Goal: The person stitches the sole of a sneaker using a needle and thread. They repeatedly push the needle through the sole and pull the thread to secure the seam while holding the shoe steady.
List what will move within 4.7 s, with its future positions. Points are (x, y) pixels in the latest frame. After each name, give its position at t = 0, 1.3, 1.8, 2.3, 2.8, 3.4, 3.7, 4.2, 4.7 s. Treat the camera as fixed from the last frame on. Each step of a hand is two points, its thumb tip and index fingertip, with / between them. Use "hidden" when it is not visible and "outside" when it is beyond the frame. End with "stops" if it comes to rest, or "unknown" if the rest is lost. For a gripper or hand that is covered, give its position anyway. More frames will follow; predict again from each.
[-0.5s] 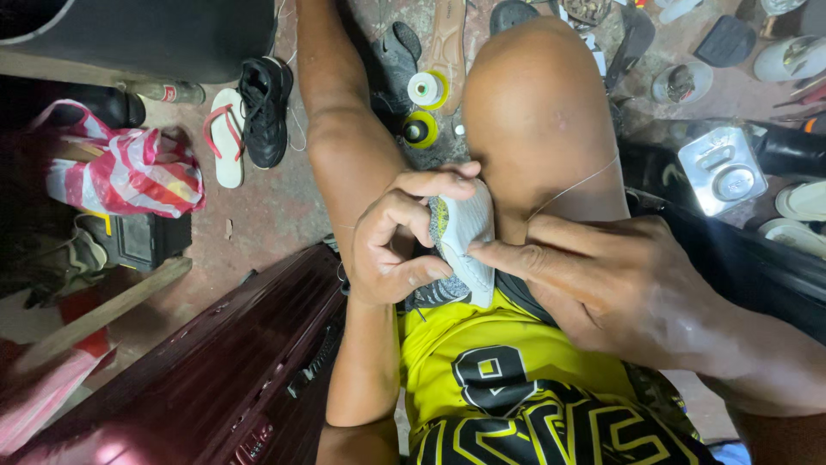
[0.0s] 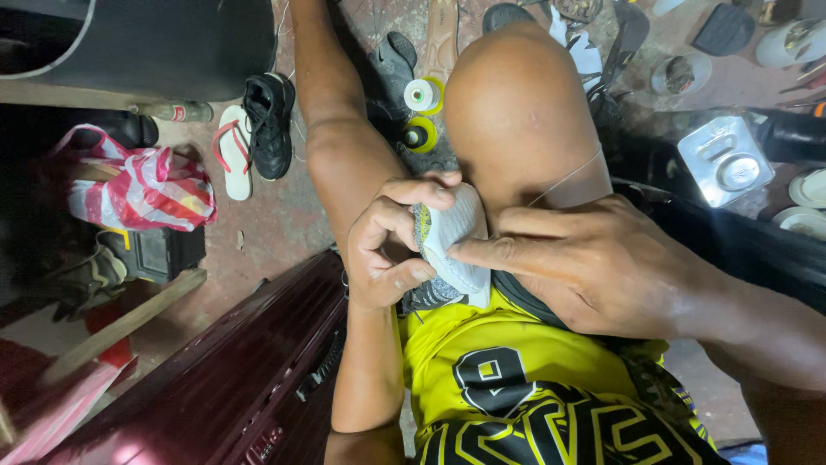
grey knit sneaker with white sole: (448, 248) (467, 257) (499, 254) (499, 247) (475, 258) (495, 236) (496, 232) (492, 239) (492, 227)
white stitching thread: (565, 180) (575, 178) (590, 182) (597, 174) (592, 187) (384, 247) (383, 243) (377, 251) (373, 247)
left hand: (428, 272)/(414, 244) (471, 258)/(461, 244) (522, 251)/(509, 224) (521, 251)/(508, 221) (429, 311)/(421, 333) (428, 287)/(481, 234) (453, 303)/(481, 232) (481, 326)/(500, 276) (422, 268)/(475, 231)
right hand: (518, 280)/(460, 250) (570, 269)/(510, 238) (602, 254)/(543, 233) (585, 240)/(551, 224) (598, 246)/(566, 226) (646, 261)/(625, 235) (652, 256)/(630, 224) (636, 250)/(637, 241) (605, 238)/(598, 230)

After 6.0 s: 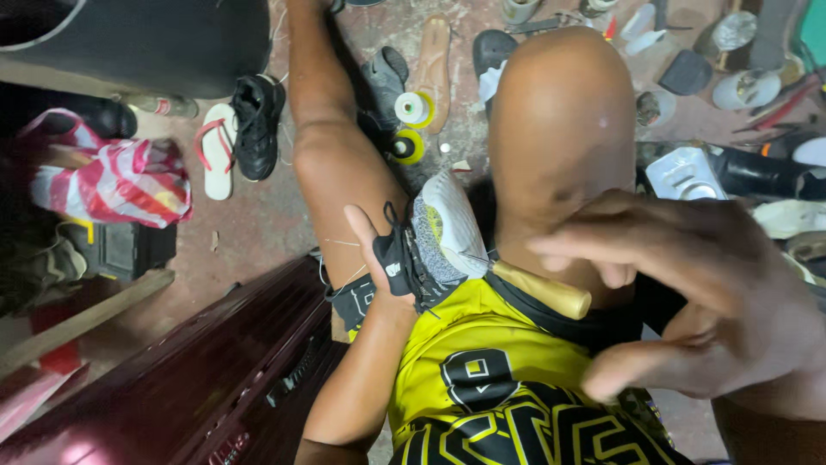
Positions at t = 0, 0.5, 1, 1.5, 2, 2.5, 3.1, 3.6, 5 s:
grey knit sneaker with white sole: (436, 242) (433, 232) (436, 228) (465, 192) (457, 178) (484, 170) (483, 170) (498, 158) (458, 240)
wooden-handled stitching awl: (536, 285) (514, 285) (530, 265) (608, 130) (628, 136) (660, 133) (657, 141) (653, 140) (624, 237)
white stitching thread: (341, 244) (345, 246) (347, 243) (344, 249) (369, 248) (363, 263) (371, 255) (446, 226) (361, 265)
left hand: (346, 211)/(446, 190) (347, 198)/(448, 175) (350, 194)/(443, 172) (365, 198)/(457, 197) (394, 275)/(351, 222) (316, 290)/(320, 294) (339, 260)/(340, 249) (423, 249)/(420, 240) (435, 275)/(440, 258)
right hand: (597, 380)/(565, 248) (772, 276)/(773, 230) (668, 324)/(706, 306) (429, 289)/(440, 259) (483, 191)/(509, 197) (524, 178)/(545, 191) (509, 192)/(527, 200) (498, 209)/(521, 221) (592, 276)/(602, 236)

